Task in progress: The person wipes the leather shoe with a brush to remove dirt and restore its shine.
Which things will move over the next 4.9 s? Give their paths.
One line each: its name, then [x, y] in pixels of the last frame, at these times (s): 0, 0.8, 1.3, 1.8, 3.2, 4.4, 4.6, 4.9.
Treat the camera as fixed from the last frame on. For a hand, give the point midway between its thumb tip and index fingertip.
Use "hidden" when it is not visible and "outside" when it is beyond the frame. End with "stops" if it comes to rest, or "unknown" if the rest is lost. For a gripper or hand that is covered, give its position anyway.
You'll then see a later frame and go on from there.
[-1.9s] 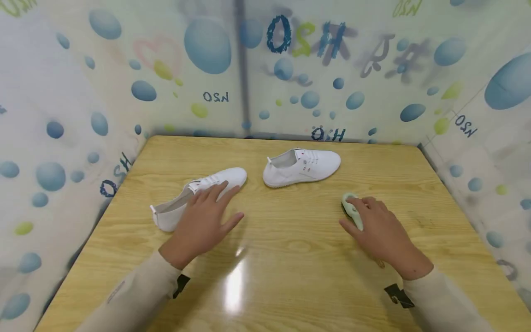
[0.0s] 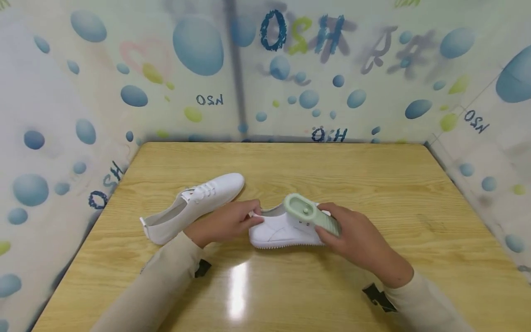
light green shoe brush: [312, 214] [288, 226] [277, 231] [288, 229] [284, 230] [280, 231] [288, 230] [299, 233]
left hand: [256, 221] [259, 232] [259, 234] stops
right hand: [312, 219] [292, 230] [280, 236] [290, 231] [286, 234] [284, 236] [290, 234] [302, 237]

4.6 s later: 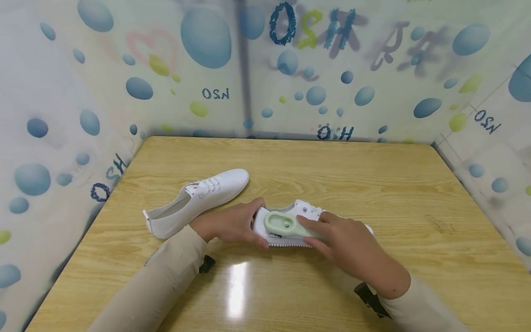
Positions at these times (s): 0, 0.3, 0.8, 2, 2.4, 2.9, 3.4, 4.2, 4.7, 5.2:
light green shoe brush: [295, 227] [306, 231] [289, 228] [306, 227] [301, 227] [308, 226] [304, 230] [321, 227] [311, 223] [318, 225]
right hand: [296, 232] [310, 234] [291, 230] [306, 227] [299, 228] [306, 227] [302, 230] [319, 228] [309, 226] [316, 227]

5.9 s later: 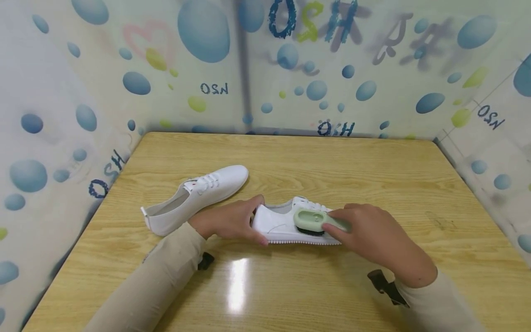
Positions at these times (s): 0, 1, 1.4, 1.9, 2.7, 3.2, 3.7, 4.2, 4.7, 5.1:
white leather shoe: [305, 223] [304, 222] [293, 219] [294, 218] [294, 218] [295, 218] [293, 219] [293, 218] [292, 220] [283, 212]
light green shoe brush: [322, 222] [322, 225] [321, 225] [307, 227] [311, 226] [302, 227] [319, 228] [307, 226] [329, 224] [332, 216]
left hand: [261, 229] [260, 229] [250, 226] [249, 226] [249, 226] [249, 226] [249, 226] [248, 226] [245, 226] [237, 221]
right hand: [321, 224] [319, 228] [319, 228] [308, 230] [309, 230] [300, 230] [314, 232] [308, 230] [327, 229] [332, 220]

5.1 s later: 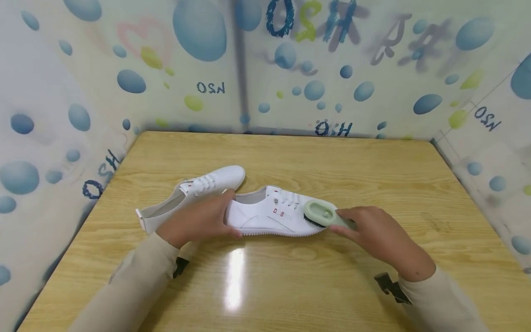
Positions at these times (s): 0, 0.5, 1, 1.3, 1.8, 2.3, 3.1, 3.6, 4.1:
light green shoe brush: [329, 218] [327, 212] [323, 214] [330, 223] [332, 216] [322, 225] [319, 225] [333, 218] [324, 215]
right hand: [329, 222] [322, 213] [319, 214] [324, 221] [328, 217] [319, 226] [315, 227] [327, 221] [320, 216]

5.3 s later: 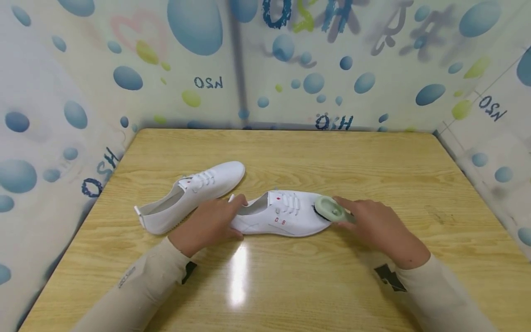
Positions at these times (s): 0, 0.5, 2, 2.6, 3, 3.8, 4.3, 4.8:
white leather shoe: [282, 215] [282, 214] [281, 213] [286, 211] [286, 203] [284, 208] [282, 213] [280, 215]
light green shoe brush: [335, 211] [324, 211] [336, 204] [340, 196] [341, 193] [333, 197] [328, 204] [329, 201]
left hand: [238, 223] [238, 222] [236, 225] [241, 216] [244, 205] [237, 200] [240, 197] [242, 200]
right hand: [330, 213] [322, 212] [332, 205] [335, 196] [336, 194] [328, 196] [324, 205] [326, 204]

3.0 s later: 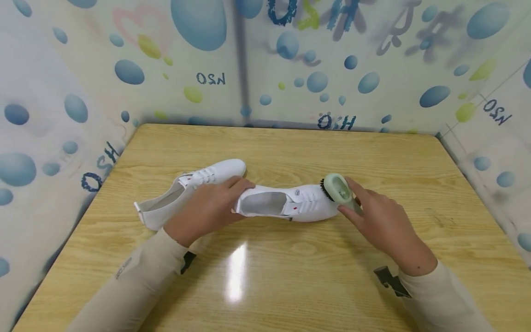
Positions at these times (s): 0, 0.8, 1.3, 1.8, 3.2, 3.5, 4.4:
white leather shoe: [287, 203] [285, 208] [283, 212] [281, 215] [277, 230] stops
light green shoe brush: [343, 194] [335, 198] [330, 205] [331, 202] [296, 217] [308, 218] [271, 228]
right hand: [338, 194] [331, 197] [326, 205] [329, 205] [296, 219] [318, 221] [282, 235]

